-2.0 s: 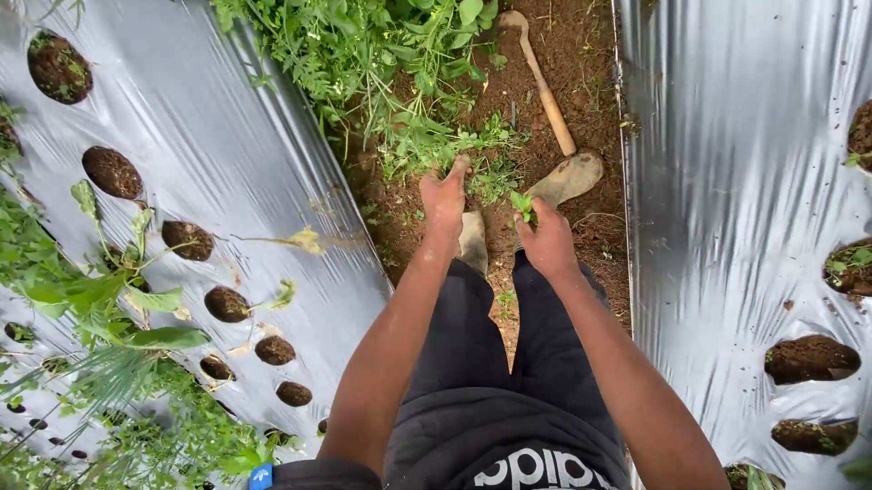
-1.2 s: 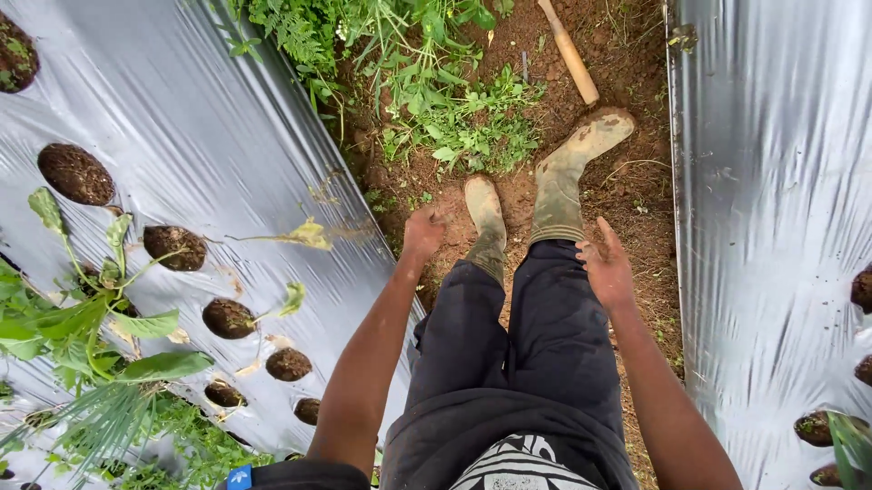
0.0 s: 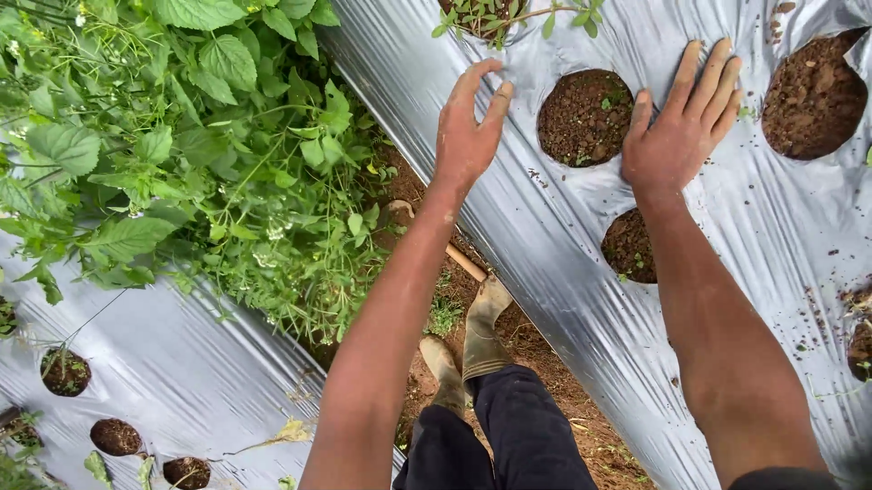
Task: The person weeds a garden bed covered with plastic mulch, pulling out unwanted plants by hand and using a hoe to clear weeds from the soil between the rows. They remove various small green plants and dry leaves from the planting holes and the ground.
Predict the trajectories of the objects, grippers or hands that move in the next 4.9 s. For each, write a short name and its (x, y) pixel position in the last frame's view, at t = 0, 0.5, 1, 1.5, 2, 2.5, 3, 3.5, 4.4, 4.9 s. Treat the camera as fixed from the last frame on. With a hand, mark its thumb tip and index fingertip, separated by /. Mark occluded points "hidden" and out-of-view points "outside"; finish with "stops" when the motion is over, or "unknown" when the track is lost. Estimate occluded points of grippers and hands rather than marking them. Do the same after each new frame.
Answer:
long-stemmed leafy weed: (525, 16) (525, 16) outside outside (493, 3) outside (516, 1) outside outside outside
left hand: (506, 86)/(504, 68) (504, 30)/outside (490, 29)/outside (484, 38)/(474, 23) (478, 49)/(482, 34) (458, 38)/outside (476, 40)/(491, 35) (452, 10)/outside outside outside

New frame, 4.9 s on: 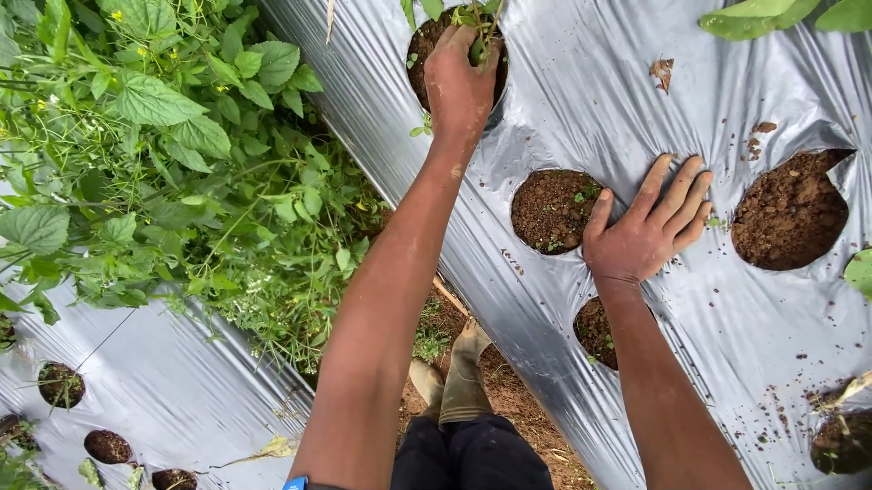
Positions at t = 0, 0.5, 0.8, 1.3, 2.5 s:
long-stemmed leafy weed: (478, 24) (437, 44) (479, 95) (478, 78) (455, 92)
left hand: (495, 42)/(483, 35) (429, 102)/(422, 89) (440, 131)/(444, 105) (450, 134)/(449, 119) (424, 152)/(433, 123)

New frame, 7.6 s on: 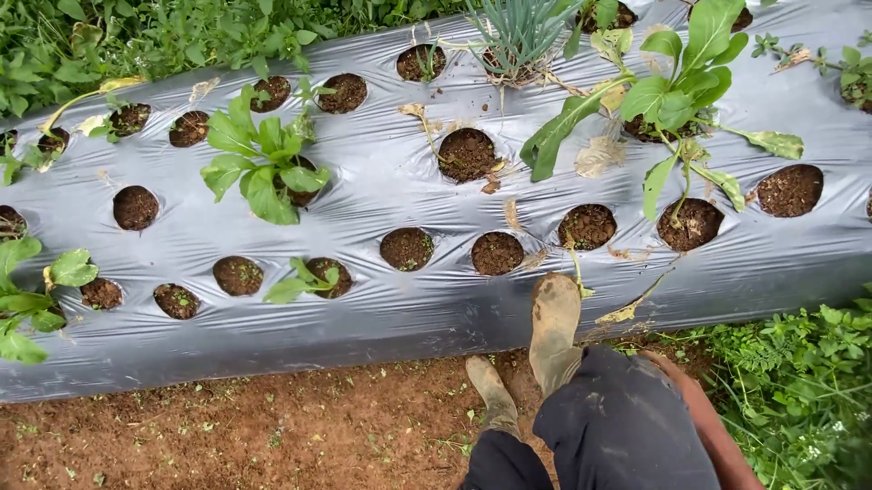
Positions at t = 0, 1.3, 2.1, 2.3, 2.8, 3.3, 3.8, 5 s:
bunch of dry onion leaves: (525, 72) (525, 72) (542, 58) (549, 54) (536, 93) (528, 99) (547, 94) (531, 109)
left hand: (470, 452)/(459, 441) (522, 51)/(542, 13) (524, 49)/(542, 17) (524, 53)/(540, 21) (520, 56)/(539, 19) (528, 50)/(536, 24) (528, 48)/(536, 22) (523, 56)/(535, 27)
right hand: (646, 361)/(649, 339) (546, 41)/(558, 18) (564, 8)/(559, 16) outside (556, 66)/(553, 56) (526, 68)/(540, 68) (560, 52)/(562, 74) (521, 88)/(523, 84)

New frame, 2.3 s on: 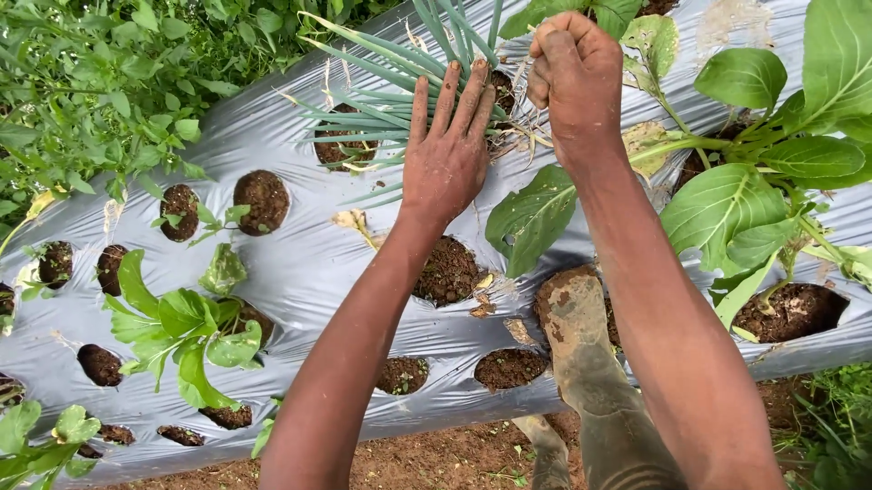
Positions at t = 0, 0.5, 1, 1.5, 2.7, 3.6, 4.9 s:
bunch of dry onion leaves: (527, 88) (522, 124) (512, 132) (537, 134) (521, 138) (511, 140) (521, 125)
left hand: (478, 137)/(494, 83) (475, 135)/(492, 79) (485, 126)/(490, 81) (484, 122)/(489, 79) (479, 134)/(488, 90) (461, 145)/(485, 92) (461, 154)/(482, 94)
right hand: (545, 31)/(544, 52) (537, 135)/(532, 114) (490, 141)/(515, 130) (537, 128)/(548, 160) (491, 159)/(493, 152) (486, 151)/(486, 142) (524, 119)/(516, 82)

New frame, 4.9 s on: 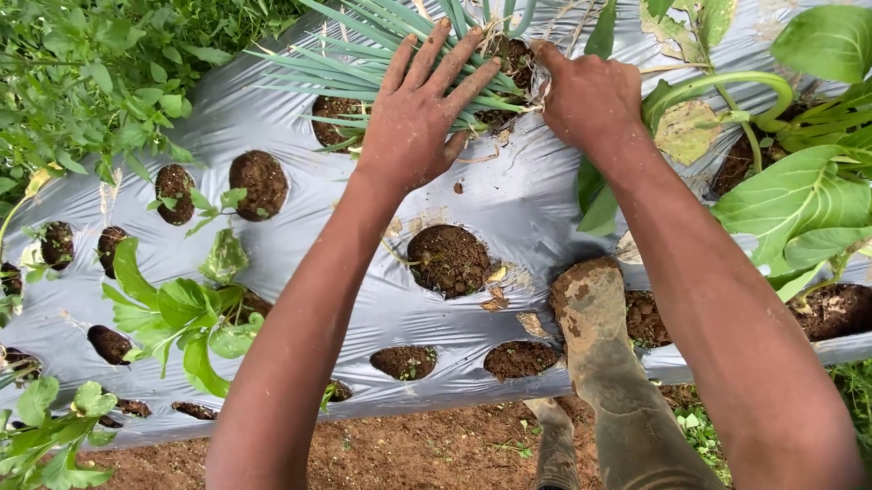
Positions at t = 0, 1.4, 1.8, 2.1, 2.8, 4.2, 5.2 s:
bunch of dry onion leaves: (538, 93) (520, 92) (481, 73) (489, 84) (597, 45) (528, 276) (648, 471)
left hand: (471, 131)/(498, 61) (476, 134)/(496, 70) (469, 140)/(487, 80) (469, 139)/(492, 80) (474, 131)/(495, 79) outside outside
right hand: (545, 87)/(537, 43) (540, 99)/(539, 73) (502, 72)/(486, 42) (519, 82)/(513, 81) (636, 47)/(638, 78) outside outside

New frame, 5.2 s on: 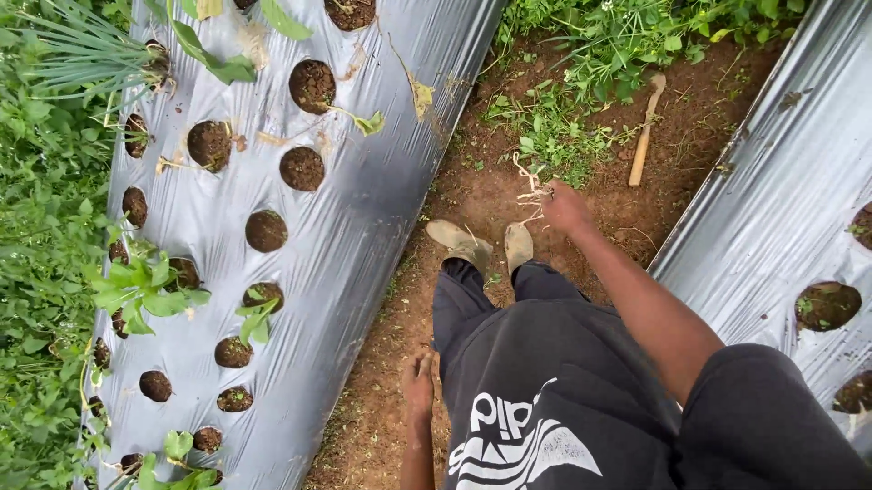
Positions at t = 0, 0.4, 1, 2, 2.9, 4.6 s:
small sickle-shaped hoe with wooden handle: (646, 129) (646, 129) (646, 129) (646, 129) (646, 129) (676, 10)
bunch of dry onion leaves: (533, 195) (543, 147) stops
left hand: (427, 355)/(432, 352) (427, 357)/(430, 355) (433, 321)/(431, 319) (436, 206)/(437, 210) (620, 107)/(615, 108) (564, 167)/(560, 170)
right hand: (542, 200)/(548, 182) (589, 199)/(592, 173) (599, 289)/(586, 280) (600, 247)/(582, 250) (669, 258)/(659, 257) outside/(671, 19)

